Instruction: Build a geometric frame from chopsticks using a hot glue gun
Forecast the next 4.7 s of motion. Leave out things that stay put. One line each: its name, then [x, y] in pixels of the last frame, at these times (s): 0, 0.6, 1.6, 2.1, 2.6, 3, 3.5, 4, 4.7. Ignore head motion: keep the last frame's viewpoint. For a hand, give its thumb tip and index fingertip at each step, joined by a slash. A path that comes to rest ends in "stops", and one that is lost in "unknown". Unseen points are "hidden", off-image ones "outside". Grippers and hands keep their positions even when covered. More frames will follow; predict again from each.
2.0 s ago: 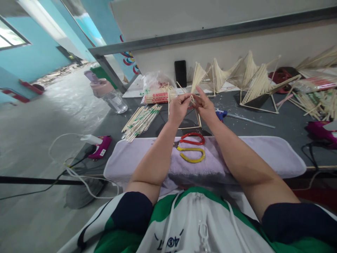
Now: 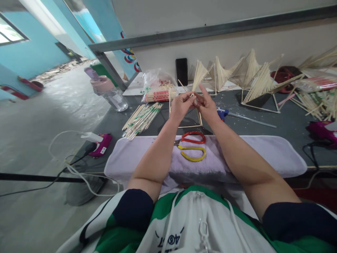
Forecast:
blue hot glue gun: [223, 113] [223, 113] [223, 113] [223, 113] [219, 113] [220, 112] [230, 71] [239, 56] [221, 85]
left hand: [196, 96]/[197, 93] [196, 97]/[196, 91] [195, 96]/[197, 92] [196, 95]/[198, 93] [195, 96]/[197, 93] [195, 96]/[197, 93] [195, 96]/[198, 94] [194, 96]/[197, 94] [195, 95]/[195, 103]
right hand: [191, 102]/[197, 82] [190, 102]/[197, 82] [190, 103]/[198, 82] [191, 103]/[197, 83] [224, 108]/[227, 112] [216, 118]/[223, 120] [230, 76]/[230, 80] [226, 69]/[229, 66] [211, 95]/[212, 92]

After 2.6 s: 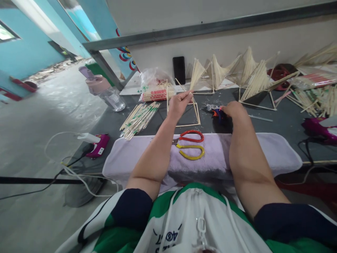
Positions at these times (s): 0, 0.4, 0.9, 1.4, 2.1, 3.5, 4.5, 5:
blue hot glue gun: [217, 111] [218, 110] [228, 68] [236, 53] [219, 83] [215, 93] [216, 93] [215, 98]
left hand: [193, 94]/[195, 92] [193, 94]/[195, 92] [193, 94]/[196, 92] [192, 95]/[195, 93] [193, 94]/[193, 102] [193, 95]/[195, 92] stops
right hand: [222, 106]/[225, 110] [215, 117]/[221, 118] [227, 74]/[227, 78] [224, 66]/[227, 63] [209, 93]/[209, 90] [203, 101]/[209, 96] [205, 102]/[211, 100] [204, 105]/[213, 103]

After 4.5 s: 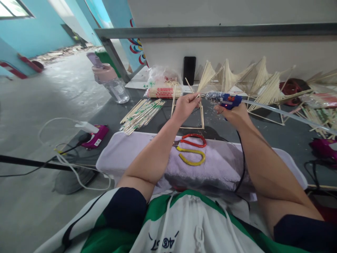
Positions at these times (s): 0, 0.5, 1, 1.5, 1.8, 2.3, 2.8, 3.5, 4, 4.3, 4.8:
blue hot glue gun: [226, 100] [224, 104] [222, 106] [226, 101] [230, 99] [230, 86] [224, 80] [229, 78] [223, 82] [226, 81] [222, 85]
left hand: [200, 99]/[204, 95] [201, 99]/[204, 95] [201, 99]/[204, 95] [201, 99]/[204, 96] [201, 99]/[204, 95] [202, 100]/[205, 96] [203, 100]/[206, 99] [199, 102]/[197, 97] [199, 102]/[197, 101] stops
right hand: [213, 107]/[219, 106] [211, 110]/[221, 109] [211, 109]/[219, 110] [214, 107]/[218, 105] [217, 105]/[220, 112] [219, 97]/[225, 101] [216, 94]/[225, 95] [219, 92]/[230, 94] [216, 95]/[227, 100] [216, 94]/[227, 96] [215, 97]/[221, 100]

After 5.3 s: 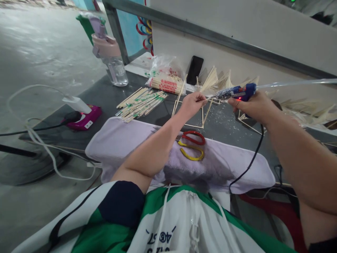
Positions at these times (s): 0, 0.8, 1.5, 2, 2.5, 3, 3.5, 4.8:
blue hot glue gun: [239, 93] [242, 95] [244, 98] [239, 97] [233, 120] [229, 126] stops
right hand: [228, 101]/[234, 108] [229, 103]/[234, 103] [231, 104]/[238, 113] [228, 101]/[233, 108] [234, 109]/[228, 118] [228, 114]/[237, 121] [209, 102]/[205, 105] [206, 104]/[202, 106]

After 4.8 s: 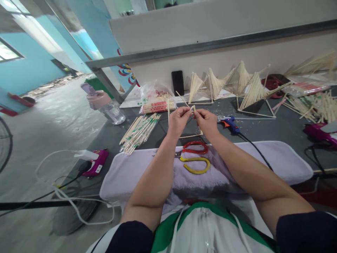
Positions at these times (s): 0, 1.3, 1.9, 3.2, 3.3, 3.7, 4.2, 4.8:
left hand: [193, 112]/[193, 111] [193, 111]/[196, 109] [193, 110]/[194, 105] [193, 108]/[197, 104] stops
right hand: [194, 112]/[192, 115] [195, 113]/[192, 105] [195, 114]/[192, 106] [195, 113]/[194, 103] stops

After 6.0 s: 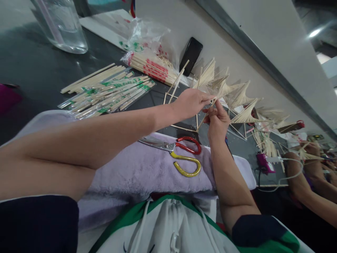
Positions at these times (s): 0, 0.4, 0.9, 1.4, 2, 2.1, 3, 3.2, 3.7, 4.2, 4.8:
left hand: [211, 103]/[216, 101] [211, 103]/[216, 100] [209, 102]/[216, 98] [210, 102]/[215, 99] [209, 102]/[215, 98] [209, 102]/[215, 98] [205, 102]/[214, 100] stops

